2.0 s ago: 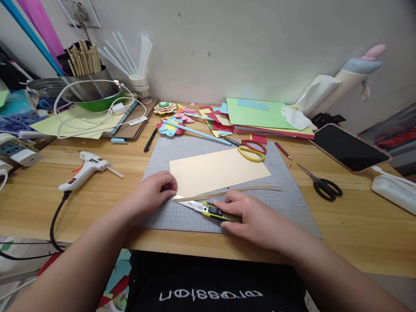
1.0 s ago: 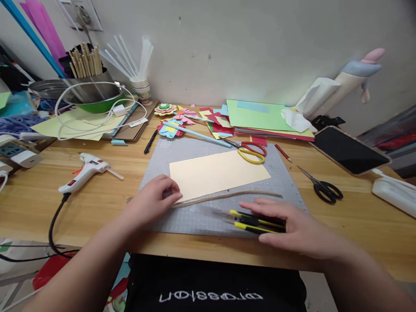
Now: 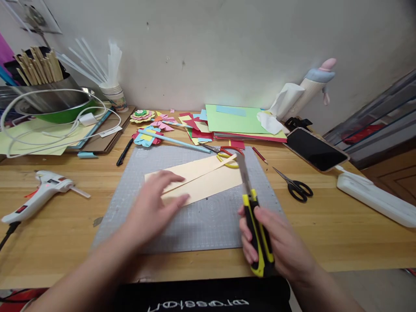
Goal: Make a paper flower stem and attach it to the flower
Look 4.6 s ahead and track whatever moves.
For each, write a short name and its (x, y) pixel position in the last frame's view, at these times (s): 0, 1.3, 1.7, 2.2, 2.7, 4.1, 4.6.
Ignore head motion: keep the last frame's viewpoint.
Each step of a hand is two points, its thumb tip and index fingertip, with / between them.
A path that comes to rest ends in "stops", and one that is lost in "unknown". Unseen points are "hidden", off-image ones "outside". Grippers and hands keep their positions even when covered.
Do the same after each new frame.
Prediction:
yellow and black utility knife: (255, 230) (212, 248) (203, 245) (203, 243) (276, 166) (265, 162) (265, 162)
narrow cream paper strip: (198, 177) (192, 180) (192, 180) (192, 180) (196, 177) (199, 188) (204, 202)
red and yellow handled scissors: (222, 154) (222, 154) (222, 154) (222, 154) (222, 154) (231, 150) (231, 148)
left hand: (187, 194)/(186, 182) (214, 232)/(220, 231) (204, 208)/(216, 207) (204, 211)/(219, 204) (178, 185)/(174, 181) (180, 190)/(180, 195) (178, 192)/(179, 200)
right hand: (249, 205)/(239, 212) (211, 205)/(200, 233) (205, 224)/(198, 224) (213, 262)/(192, 227) (270, 167)/(274, 149) (238, 150)/(235, 147) (205, 174)/(209, 164)

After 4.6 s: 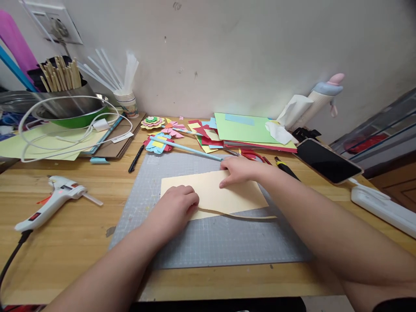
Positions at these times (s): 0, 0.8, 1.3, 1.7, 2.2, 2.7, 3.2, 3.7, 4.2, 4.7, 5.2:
cream paper sheet: (213, 193) (253, 129) (251, 133) stops
narrow cream paper strip: (221, 213) (218, 193) (213, 203) (217, 195) (215, 202) (213, 213) (211, 214) (213, 212) (216, 212) (214, 222) (215, 221)
red and yellow handled scissors: (246, 156) (246, 156) (246, 156) (246, 156) (246, 156) (246, 156) (246, 156) (246, 156) (246, 156) (246, 156) (246, 167)
left hand: (193, 202)/(193, 210) (195, 199)/(196, 202) (202, 202)/(201, 206) (189, 181)/(187, 179) (209, 196)/(208, 206) (209, 202)/(205, 208) (202, 192)/(200, 213) (203, 191)/(198, 196) (198, 182)/(199, 191) (200, 193)/(195, 204) (200, 192)/(194, 203)
right hand: (218, 183)/(222, 173) (253, 127)/(247, 129) (218, 202)/(216, 207) (238, 201)/(242, 211) (209, 202)/(209, 210) (207, 216)/(209, 221) (216, 225)/(216, 226) (217, 222)/(218, 225) (217, 220)/(218, 223) (239, 172)/(240, 179) (254, 174)/(252, 169)

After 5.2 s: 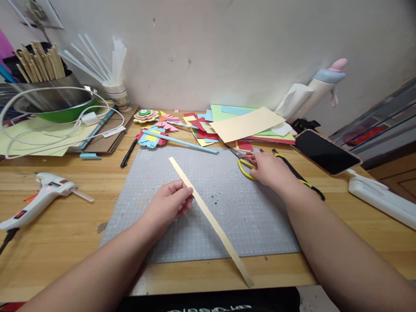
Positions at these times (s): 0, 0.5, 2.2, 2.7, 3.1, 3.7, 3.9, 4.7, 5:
narrow cream paper strip: (208, 215) (197, 197) (203, 210) (203, 210) (203, 209) (202, 209) (203, 209) (204, 219) (208, 217)
red and yellow handled scissors: (242, 159) (218, 186) hidden (208, 216) (209, 216) (206, 215) (207, 213) (214, 201) (218, 192)
left hand: (192, 186)/(186, 198) (181, 180)/(178, 194) (185, 186)/(183, 204) (187, 188)/(185, 206) (187, 188)/(184, 207) (186, 187)/(183, 206) (185, 188)/(184, 207) (201, 198)/(193, 206) (198, 191)/(193, 206)
right hand: (250, 167)/(248, 162) (215, 193)/(219, 196) unknown

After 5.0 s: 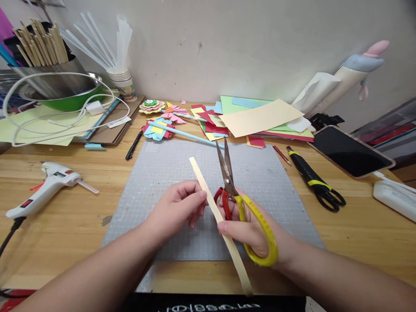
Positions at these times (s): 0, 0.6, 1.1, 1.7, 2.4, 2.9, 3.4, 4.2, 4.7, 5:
narrow cream paper strip: (219, 218) (206, 214) (209, 212) (208, 212) (209, 214) (209, 214) (208, 213) (219, 208) (210, 194) (214, 199)
red and yellow handled scissors: (233, 193) (221, 225) (223, 221) (222, 224) (221, 225) (220, 226) (227, 193) (231, 182) (277, 158) (285, 153)
left hand: (208, 190)/(202, 205) (188, 183)/(185, 200) (191, 183)/(189, 200) (190, 182)/(188, 199) (191, 183)/(188, 200) (191, 183)/(188, 200) (188, 180)/(186, 197) (214, 192)/(212, 192) (195, 171)/(192, 176) (199, 175)/(195, 179)
right hand: (213, 226)/(220, 213) (212, 230)/(220, 235) (218, 228)/(219, 237) (216, 230)/(217, 238) (215, 231)/(216, 242) (213, 230)/(214, 242) (224, 194)/(222, 214) (215, 207)/(221, 206) (278, 164)/(282, 162) (287, 156)/(289, 153)

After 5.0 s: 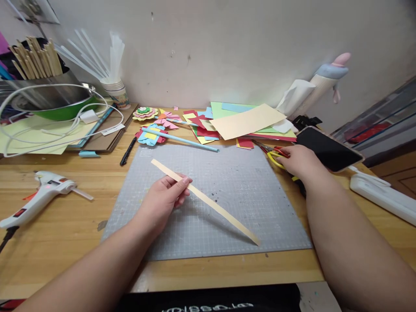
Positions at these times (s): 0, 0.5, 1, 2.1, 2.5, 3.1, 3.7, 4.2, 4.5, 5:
narrow cream paper strip: (205, 198) (222, 180) (241, 167) (249, 159) (236, 194) (253, 219) (255, 220) (257, 221) (260, 229) (262, 226)
paper flower with blue stem: (163, 135) (163, 135) (163, 135) (197, 155) (185, 151) (211, 162) (209, 160) (212, 163) (217, 166) (216, 167)
left hand: (190, 176)/(188, 180) (184, 172)/(182, 165) (264, 253)/(275, 219) (200, 160)/(204, 167) (195, 167)/(197, 168) (226, 194)/(223, 189) (222, 192)/(223, 187) (227, 196)/(228, 195) (230, 200)/(231, 203) (227, 199)/(233, 201)
right hand: (274, 156)/(275, 153) (215, 180)/(214, 183) (234, 158)/(232, 160) (244, 152)/(241, 150) (225, 178)/(233, 198) (226, 175)/(219, 174) (223, 178)/(217, 179) (220, 181)/(221, 184) (220, 182)/(216, 183) (220, 182)/(219, 188)

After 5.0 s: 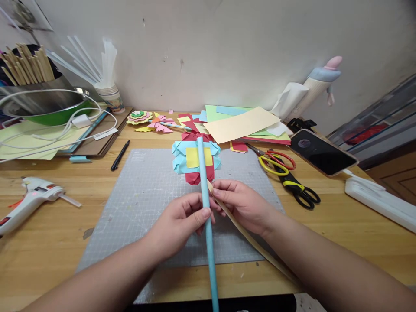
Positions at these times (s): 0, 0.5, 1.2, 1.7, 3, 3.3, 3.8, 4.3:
narrow cream paper strip: (247, 236) (248, 238) (248, 242) (248, 238) (247, 242) (247, 239) (241, 225) (235, 219)
paper flower with blue stem: (203, 173) (205, 175) (206, 175) (206, 174) (206, 175) (207, 174) (202, 172) (195, 169)
left hand: (213, 207)/(220, 208) (214, 208)/(215, 213) (214, 208)/(215, 218) (213, 209)/(217, 216) (214, 209)/(211, 217) (213, 207)/(215, 212) (211, 204)/(217, 205) (207, 197)/(212, 197)
right hand: (207, 189)/(207, 195) (208, 189)/(207, 191) (207, 190)/(206, 195) (208, 191)/(208, 201) (208, 190)/(209, 195) (209, 187)/(207, 188) (209, 188)/(209, 189) (211, 184)/(207, 180)

